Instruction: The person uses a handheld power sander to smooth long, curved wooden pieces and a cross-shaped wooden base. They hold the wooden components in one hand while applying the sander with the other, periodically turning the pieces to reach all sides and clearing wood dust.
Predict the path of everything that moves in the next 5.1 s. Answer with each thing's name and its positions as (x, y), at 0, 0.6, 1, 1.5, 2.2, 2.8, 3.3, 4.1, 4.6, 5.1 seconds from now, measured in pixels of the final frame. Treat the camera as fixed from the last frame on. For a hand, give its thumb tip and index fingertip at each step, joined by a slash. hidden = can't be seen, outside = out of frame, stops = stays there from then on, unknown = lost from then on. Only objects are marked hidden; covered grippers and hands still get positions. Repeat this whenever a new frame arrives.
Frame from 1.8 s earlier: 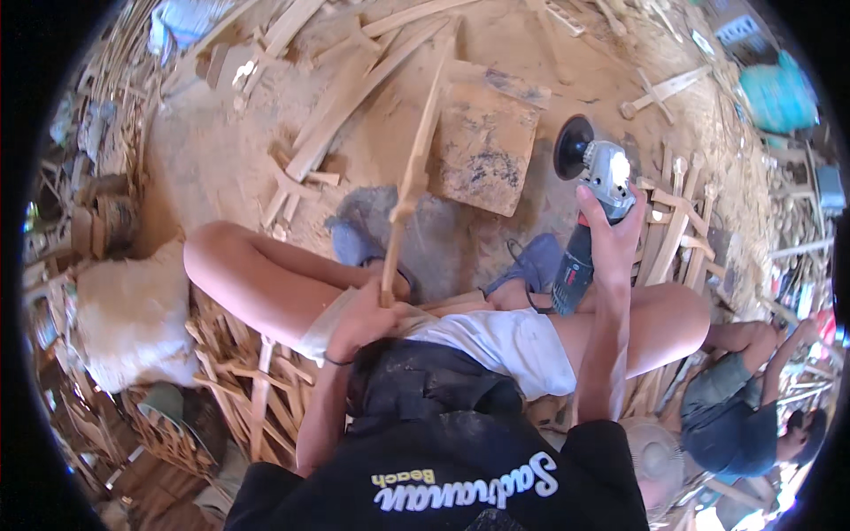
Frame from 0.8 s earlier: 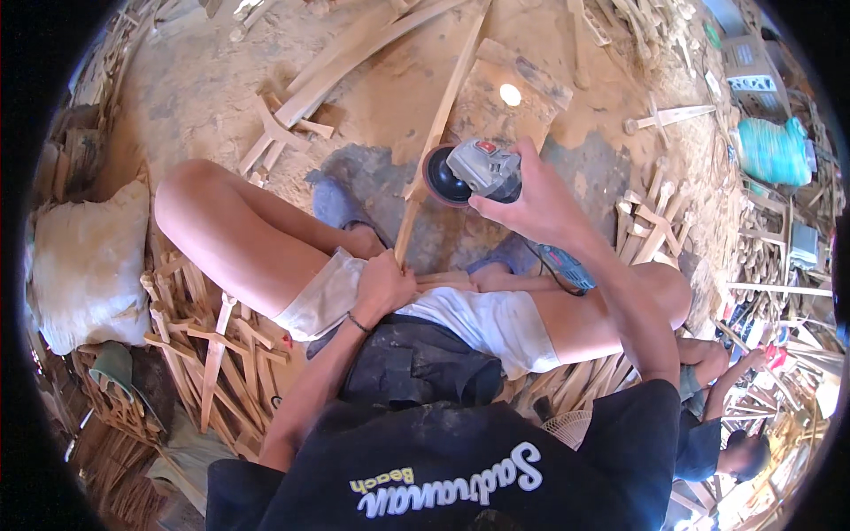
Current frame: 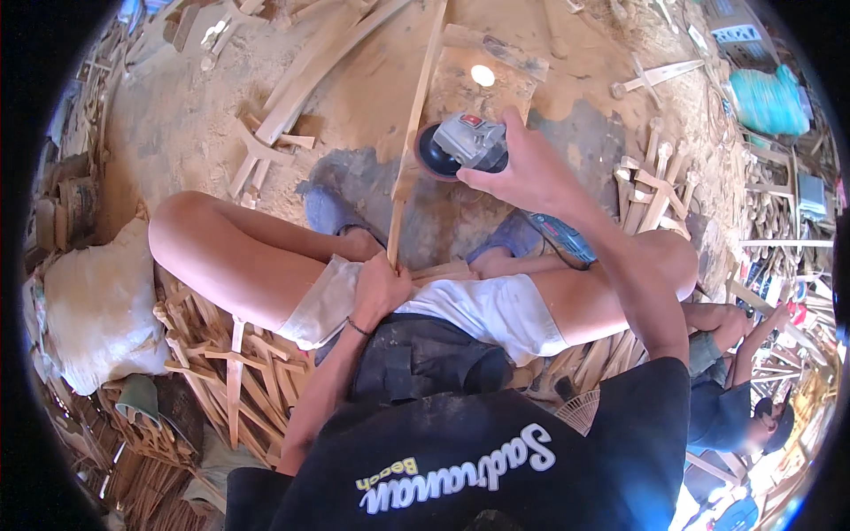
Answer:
grey handheld power sander: (473, 146) (465, 145) (481, 130) (550, 142) (526, 126) (651, 122) (619, 109) (591, 95) (572, 87) (585, 83)
long wooden sword with crossguard: (405, 173) (405, 172) (403, 155) (408, 162) (419, 169) outside (597, 30) (638, 73) (635, 58) (647, 76)
left hand: (401, 264)/(392, 265) (402, 266)/(393, 266) (400, 262)/(386, 252) (422, 257)/(417, 274) (414, 286)/(399, 257) unknown
right hand: (466, 175)/(503, 131) (461, 174)/(496, 127) (473, 158)/(515, 117) (531, 155)/(572, 128) (500, 144)/(543, 105) (629, 115)/(671, 113) (586, 131)/(670, 96) (554, 125)/(631, 85) (542, 122)/(619, 79) (553, 112)/(630, 77)

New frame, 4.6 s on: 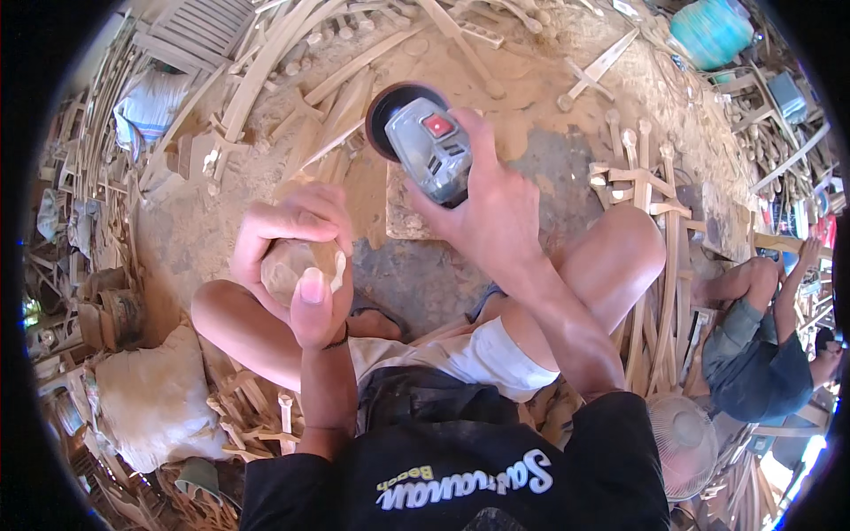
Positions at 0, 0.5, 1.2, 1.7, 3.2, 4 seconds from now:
grey handheld power sander: (428, 146) (436, 136) (438, 146) (442, 139) (501, 108) (492, 115)
long wooden sword with crossguard: (332, 150) (346, 152) (359, 163) (359, 162) (340, 158) (278, 152)
left hand: (321, 282)/(322, 221) (344, 279)/(340, 221) (357, 294)/(352, 230) (362, 290)/(356, 226) (272, 321)/(283, 246) (190, 310)/(164, 226)
right hand: (420, 184)/(461, 115) (424, 173)/(471, 107) (426, 182)/(472, 113) (426, 178)/(474, 111) (466, 126)/(534, 75) (458, 138)/(522, 83)

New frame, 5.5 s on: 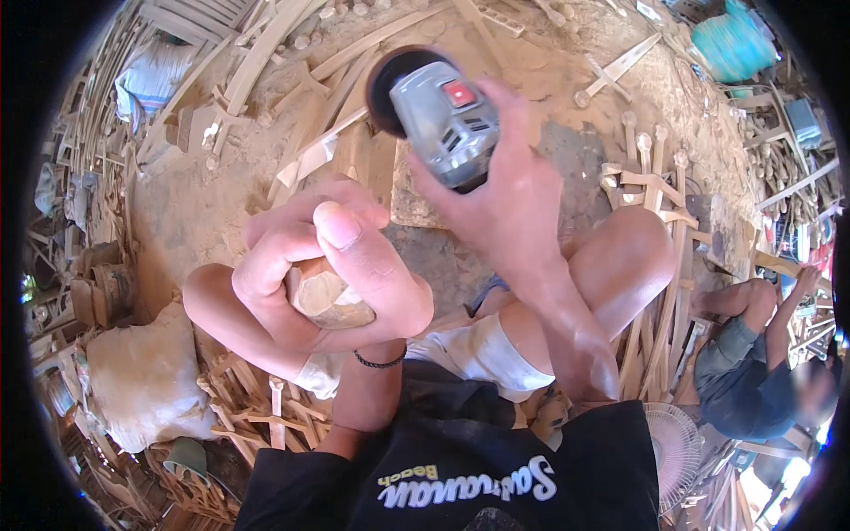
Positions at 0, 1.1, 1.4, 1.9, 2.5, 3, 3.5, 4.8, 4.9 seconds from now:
grey handheld power sander: (441, 122) (504, 106) (537, 101) (485, 117) (538, 111) (531, 104) (544, 113) (551, 149) (554, 150)
long wooden sword with crossguard: (339, 143) (388, 131) (390, 128) (388, 127) (362, 123) (330, 126) (296, 133) (244, 193) (243, 188)
left hand: (335, 196)/(336, 222) (366, 203)/(324, 200) (294, 219)/(272, 209) (311, 213)/(280, 201) (255, 233)/(247, 232) (228, 244)/(227, 249) (198, 252)/(182, 250) (157, 334)/(158, 326) (168, 340)/(161, 329)
right hand: (430, 153)/(500, 77) (477, 141)/(546, 84) (497, 122)/(576, 73) (464, 154)/(527, 90) (500, 133)/(579, 83) (489, 129)/(568, 76) (509, 130)/(577, 84) (517, 161)/(573, 117) (520, 161)/(575, 122)

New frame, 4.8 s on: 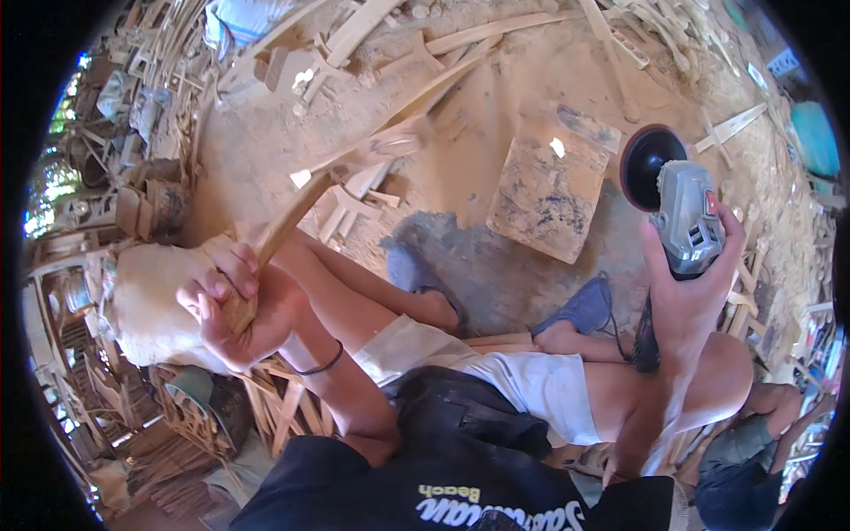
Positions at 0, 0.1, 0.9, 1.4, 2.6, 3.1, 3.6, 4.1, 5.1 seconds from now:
grey handheld power sander: (684, 223) (686, 224) (665, 233) (586, 238) (584, 243) (675, 248) (587, 223) (597, 216) (678, 251)
long wooden sword with crossguard: (339, 166) (346, 166) (408, 178) (561, 193) (551, 187) (566, 181) (564, 160) (611, 184) (573, 199)
left hand: (199, 308)/(202, 298) (215, 328)/(208, 314) (405, 399)/(255, 357) (535, 409)/(441, 397) (532, 410)/(477, 409) (498, 433)/(444, 365) (496, 450)/(335, 288) (604, 471)/(501, 315) (625, 418)/(545, 358)
right hand: (651, 224)/(710, 196) (652, 225)/(710, 202) (627, 245)/(703, 209) (562, 286)/(646, 218) (569, 299)/(646, 225) (628, 270)/(732, 232) (562, 268)/(649, 203) (571, 268)/(658, 194) (637, 274)/(724, 241)

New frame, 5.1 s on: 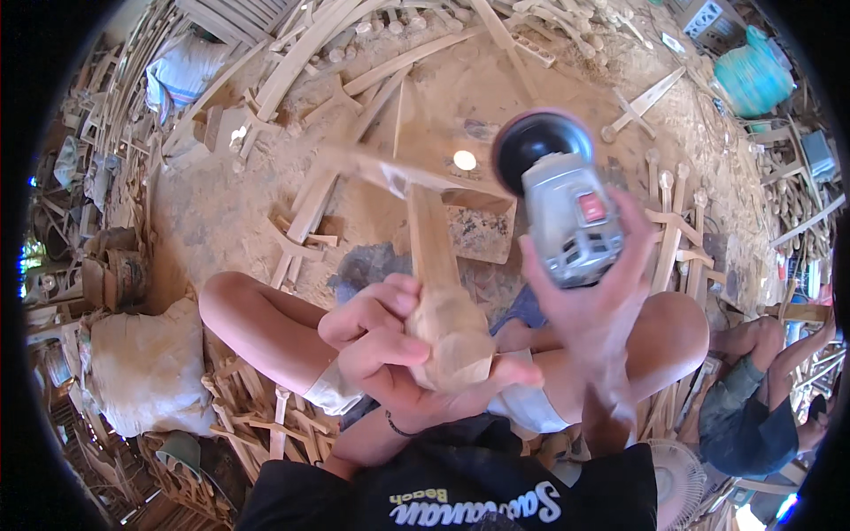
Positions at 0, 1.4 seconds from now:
grey handheld power sander: (566, 212) (646, 234)
long wooden sword with crossguard: (418, 186) (403, 238)
left hand: (540, 373)/(416, 316) (326, 143)/(344, 143)
right hand: (533, 245)/(610, 189) (614, 228)/(667, 216)

